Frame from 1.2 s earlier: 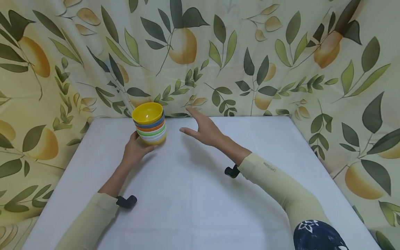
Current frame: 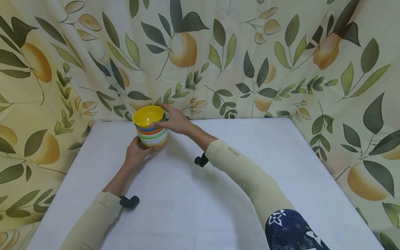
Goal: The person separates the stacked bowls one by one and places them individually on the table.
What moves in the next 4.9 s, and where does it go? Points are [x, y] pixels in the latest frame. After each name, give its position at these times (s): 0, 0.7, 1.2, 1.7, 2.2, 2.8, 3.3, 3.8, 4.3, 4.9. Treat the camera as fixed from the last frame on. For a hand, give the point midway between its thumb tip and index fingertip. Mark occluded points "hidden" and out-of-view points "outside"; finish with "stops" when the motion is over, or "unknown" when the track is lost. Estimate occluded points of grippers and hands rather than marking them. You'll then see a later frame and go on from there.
yellow bowl: [149, 117] [149, 117] [148, 116] [149, 112] [150, 106] [171, 101] [187, 112] [193, 128] [193, 131] [192, 133]
left hand: [157, 141] [158, 139] [159, 137] [160, 137] [160, 137] [159, 137] [160, 136] [163, 135] [165, 135] [166, 135]
right hand: [164, 114] [159, 117] [159, 117] [159, 112] [160, 105] [181, 100] [197, 111] [203, 126] [203, 130] [203, 132]

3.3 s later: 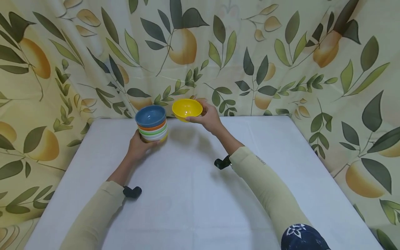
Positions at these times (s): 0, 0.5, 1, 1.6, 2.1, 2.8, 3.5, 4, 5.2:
yellow bowl: [187, 110] [193, 126] [192, 129] [191, 131] stops
blue bowl: [151, 116] [151, 116] [151, 116] [151, 116] [151, 116] [151, 116] [153, 116] [158, 115] [164, 113]
right hand: [197, 108] [202, 124] [203, 128] [202, 130] [203, 130] [192, 112] [173, 112] [168, 114] [168, 112]

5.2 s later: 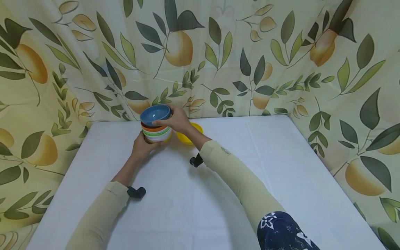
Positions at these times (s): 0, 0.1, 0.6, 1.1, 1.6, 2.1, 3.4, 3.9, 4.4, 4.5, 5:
blue bowl: [156, 115] [156, 115] [157, 111] [164, 108] [182, 106] [201, 109] [219, 128] [218, 131] [219, 132] stops
right hand: [165, 114] [165, 113] [167, 110] [174, 108] [194, 106] [214, 109] [229, 127] [229, 129] [230, 132] stops

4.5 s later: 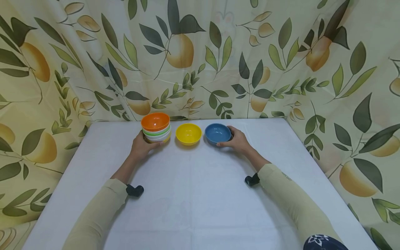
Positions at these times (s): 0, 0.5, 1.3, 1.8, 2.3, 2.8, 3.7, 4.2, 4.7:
orange bowl: [156, 122] [156, 122] [156, 122] [156, 122] [155, 124] [155, 123] [156, 117] [166, 113] [184, 115]
right hand: [229, 134] [231, 135] [217, 120] [182, 116] [164, 125] [165, 123] [166, 115] [175, 111] [195, 114]

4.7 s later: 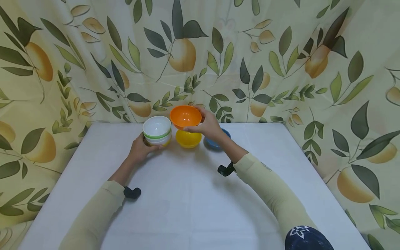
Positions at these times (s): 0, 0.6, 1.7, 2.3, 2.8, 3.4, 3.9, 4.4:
orange bowl: [186, 117] [216, 118] [247, 133] [247, 136] stops
right hand: [196, 117] [226, 118] [256, 133] [258, 137] [258, 137] [244, 116] [203, 112] [173, 123]

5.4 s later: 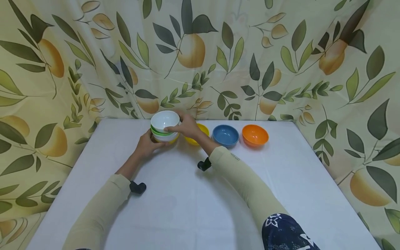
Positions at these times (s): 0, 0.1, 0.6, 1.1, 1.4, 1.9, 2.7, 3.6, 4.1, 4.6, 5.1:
white bowl: [165, 122] [165, 121] [170, 120] [178, 132] [180, 140] [180, 145] [180, 154] stops
right hand: [174, 121] [175, 120] [181, 120] [189, 133] [191, 140] [191, 145] [192, 153] [192, 155] [195, 155] [197, 147] [189, 124]

